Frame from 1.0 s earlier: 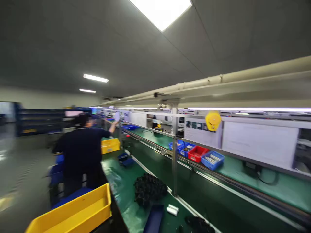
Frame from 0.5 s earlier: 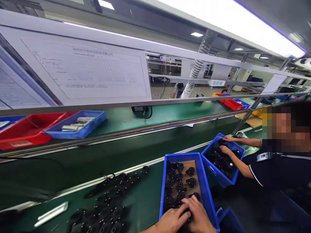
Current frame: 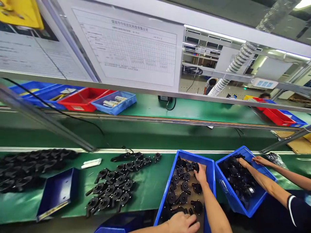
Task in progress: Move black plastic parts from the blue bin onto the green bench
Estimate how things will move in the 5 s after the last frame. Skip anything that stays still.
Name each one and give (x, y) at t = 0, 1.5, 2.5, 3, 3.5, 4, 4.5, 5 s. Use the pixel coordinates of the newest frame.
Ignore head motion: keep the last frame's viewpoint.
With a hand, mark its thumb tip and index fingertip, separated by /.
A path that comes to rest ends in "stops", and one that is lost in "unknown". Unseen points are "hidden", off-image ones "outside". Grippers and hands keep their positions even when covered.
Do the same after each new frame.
black plastic pump part: (157, 157) (148, 160) (203, 176) (203, 183) (200, 193) hidden hidden hidden
black plastic pump part: (147, 161) (138, 166) (147, 166) (185, 189) (188, 213) hidden hidden hidden
handful of black plastic parts: hidden hidden hidden (107, 200) (107, 200) (107, 200) (111, 204) (121, 201)
handful of black plastic parts: hidden hidden hidden (123, 198) (123, 198) (123, 198) (128, 192) (137, 184)
left hand: (194, 230)/(198, 224) (133, 173)/(138, 163) (145, 168)/(147, 163) (182, 195)/(185, 181) (186, 232)/(192, 202) (104, 217)/(105, 200) (108, 219)/(107, 199) (125, 206)/(125, 199)
right hand: (197, 169)/(198, 162) (143, 167)/(147, 158) (203, 180)/(209, 175) (203, 184)/(208, 179) (200, 201)/(204, 198) (139, 198)/(142, 183) (118, 204)/(126, 189) (122, 203)/(132, 188)

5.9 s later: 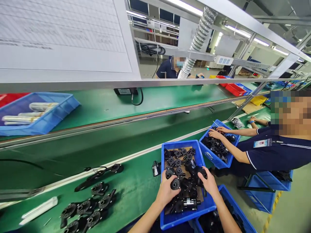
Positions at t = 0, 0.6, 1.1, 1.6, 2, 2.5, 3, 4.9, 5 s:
handful of black plastic parts: (173, 180) (174, 173) hidden hidden hidden hidden hidden hidden hidden
handful of black plastic parts: (202, 175) (203, 193) hidden hidden hidden hidden hidden hidden hidden
handful of black plastic parts: (75, 223) (75, 223) (75, 223) (75, 223) (79, 216) (88, 212) (105, 204) hidden (118, 200)
black plastic pump part: hidden hidden (104, 202) (104, 202) (107, 197) (108, 199) (168, 161) hidden hidden
left hand: (178, 190)/(177, 178) (173, 190)/(178, 177) (136, 210)/(136, 198) outside/(67, 209) outside/(81, 205) (97, 224)/(92, 204) (116, 207)/(106, 198) unknown
right hand: (200, 173)/(201, 168) (204, 196)/(205, 184) (166, 195)/(164, 185) (147, 171)/(150, 164) (116, 201)/(105, 193) (109, 205)/(105, 199) (168, 165)/(170, 155) (174, 167)/(180, 160) (187, 161)/(193, 156)

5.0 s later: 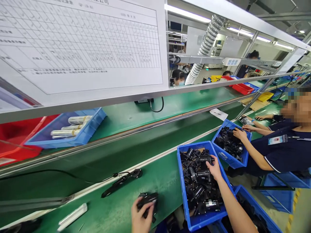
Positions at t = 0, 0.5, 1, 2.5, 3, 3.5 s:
handful of black plastic parts: (147, 202) (187, 162) hidden hidden hidden hidden
black plastic pump part: (145, 207) (145, 207) (144, 200) (154, 209) (179, 193) (205, 176)
black cylindrical motor part: hidden hidden hidden (134, 183) (148, 190) (204, 148)
left hand: (148, 206)/(151, 206) (189, 165)/(190, 163) (152, 202)/(147, 188) (160, 214)/(154, 209) unknown
right hand: (205, 162)/(209, 156) (211, 157)/(213, 155) (202, 163)/(201, 157) (140, 189)/(137, 178) (150, 196)/(150, 185) (205, 152)/(205, 145)

